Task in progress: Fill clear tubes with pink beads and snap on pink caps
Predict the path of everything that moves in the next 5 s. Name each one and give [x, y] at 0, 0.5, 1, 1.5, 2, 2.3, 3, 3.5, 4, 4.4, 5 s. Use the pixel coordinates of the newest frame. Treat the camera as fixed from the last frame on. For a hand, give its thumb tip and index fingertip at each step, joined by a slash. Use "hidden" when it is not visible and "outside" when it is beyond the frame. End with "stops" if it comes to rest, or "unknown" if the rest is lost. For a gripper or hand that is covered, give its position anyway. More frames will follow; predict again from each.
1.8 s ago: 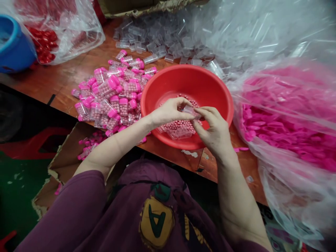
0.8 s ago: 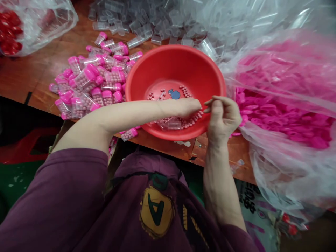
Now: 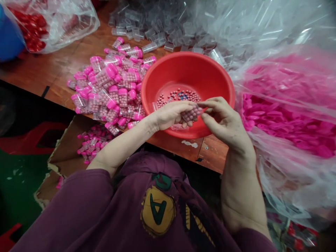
pink snap cap: [223, 134] [223, 134] [224, 133] [204, 99] [199, 102] [198, 102] [191, 101] [203, 106] [202, 108] [204, 109] [200, 108]
left hand: [196, 107]/[200, 112] [194, 94]/[197, 107] [194, 97]/[199, 106] [196, 112]/[202, 108] [200, 110]/[202, 109] [199, 108]/[201, 109] [199, 106]/[197, 106] [202, 106]/[200, 111] [202, 106]/[199, 114] [204, 112]/[201, 113] [197, 103]/[195, 106]
right hand: [199, 116]/[196, 106] [229, 109]/[236, 103] [220, 131]/[222, 132] [203, 107]/[203, 103] [202, 107]/[202, 104] [201, 108]/[200, 105] [200, 116]/[194, 106] [197, 114]/[201, 99] [180, 125]/[199, 98] [207, 113]/[201, 103] [180, 121]/[199, 99]

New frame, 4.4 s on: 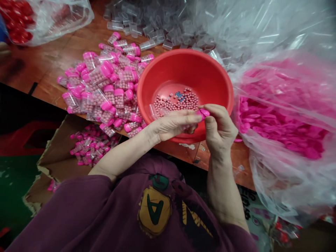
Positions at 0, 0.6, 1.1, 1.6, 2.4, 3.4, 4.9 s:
pink snap cap: [203, 113] [198, 111] [194, 109] [194, 113] [193, 114] hidden hidden
left hand: [203, 116]/[201, 117] [195, 105]/[194, 109] [198, 110]/[196, 110] [198, 113]/[196, 112] [192, 115]/[194, 112] unknown
right hand: [206, 117]/[200, 106] [178, 124]/[198, 101] [183, 122]/[194, 100] [182, 124]/[192, 107] [183, 127]/[193, 109] [172, 112]/[173, 109] [168, 113]/[169, 108]

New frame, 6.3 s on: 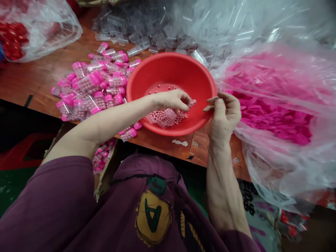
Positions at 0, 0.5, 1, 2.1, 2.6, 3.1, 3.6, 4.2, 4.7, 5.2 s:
clear plastic tube: [191, 104] [176, 110] [172, 112] [176, 107] [172, 107] [170, 107] [172, 110] [172, 111] [88, 77] [96, 98]
pink snap cap: hidden hidden hidden [220, 118] [176, 101] [175, 101] [177, 103] [176, 104] [94, 76] [88, 93]
left hand: [186, 112]/[190, 109] [178, 110]/[182, 108] [176, 111]/[181, 112] [176, 110]/[181, 102] [178, 105]/[179, 102] [179, 102]/[179, 99] [183, 105]/[181, 102] [184, 106]/[182, 106] [103, 75]/[95, 55] [168, 106]/[173, 107]
right hand: [218, 96]/[216, 95] [180, 113]/[177, 102] [177, 114]/[183, 110] [214, 115]/[222, 112] [179, 102]/[179, 100] [182, 110]/[176, 99] [168, 117]/[177, 98] [167, 116]/[175, 103] [172, 117]/[171, 105] [184, 112]/[182, 105]

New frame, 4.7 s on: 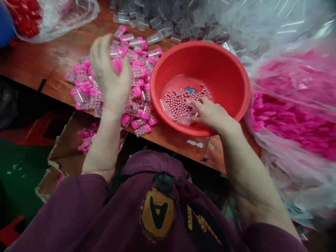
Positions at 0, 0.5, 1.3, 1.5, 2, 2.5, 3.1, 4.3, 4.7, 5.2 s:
clear plastic tube: [110, 66] [118, 90] stops
pink snap cap: [117, 65] [109, 84] stops
clear plastic tube: [191, 104] [198, 103] [207, 106] [210, 107] [220, 111] [201, 115] [197, 118] [210, 106] [209, 106] [202, 108]
pink snap cap: hidden hidden hidden hidden hidden hidden hidden hidden [251, 103] [215, 99]
left hand: [124, 64]/[118, 39] [188, 105]/[192, 106] [202, 106]/[203, 110] [206, 120]/[208, 122] [223, 118]/[225, 116] [210, 107]/[208, 116] [206, 112]/[203, 119] [201, 116]/[215, 98] [214, 99]/[216, 99] [222, 108]/[211, 106]
right hand: [191, 116]/[190, 104] [206, 112]/[203, 105] [267, 121]/[261, 115] [277, 134]/[269, 130] [238, 115]/[232, 100] [202, 120]/[205, 108] [202, 125]/[207, 118] [283, 121]/[287, 116] [238, 108]/[252, 111] [209, 115]/[214, 114]

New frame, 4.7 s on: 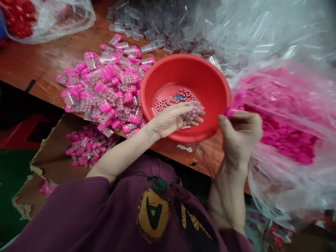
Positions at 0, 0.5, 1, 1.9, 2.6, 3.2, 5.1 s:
clear plastic tube: [193, 113] [188, 115] [191, 116] [189, 117] [191, 121] [193, 117] [105, 62]
pink snap cap: [229, 111] [199, 107] [198, 110] [195, 111] [204, 114] [203, 113] [113, 60]
left hand: [197, 107]/[200, 107] [204, 115]/[196, 113] [199, 117]/[198, 114] [198, 116]/[198, 114] [204, 115]/[198, 115] [203, 124]/[201, 111] [107, 68]/[109, 43]
right hand: [218, 116]/[230, 119] [193, 121]/[198, 120] [204, 116]/[202, 112] [201, 119]/[197, 114] [207, 113]/[208, 102] [195, 124]/[208, 106] [180, 120]/[180, 117]

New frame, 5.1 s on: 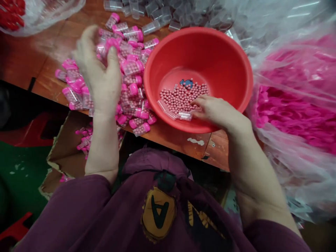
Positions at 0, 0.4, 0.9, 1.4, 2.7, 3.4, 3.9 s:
clear plastic tube: [103, 49] [113, 92] stops
pink snap cap: [112, 46] [101, 89] stops
clear plastic tube: [196, 109] [191, 101] [203, 99] hidden [197, 106] [194, 105] [198, 100]
left hand: [106, 55]/[105, 21] [185, 101]/[193, 100] [194, 101]/[201, 100] [178, 84]/[177, 85] [216, 75]/[204, 100] [211, 75]/[201, 102] [204, 73]/[213, 96]
right hand: [192, 111]/[191, 108] [191, 107]/[190, 106] [199, 102]/[199, 94] [221, 106]/[216, 102] [202, 113]/[199, 99] [199, 105]/[205, 102] [219, 88]/[215, 90]

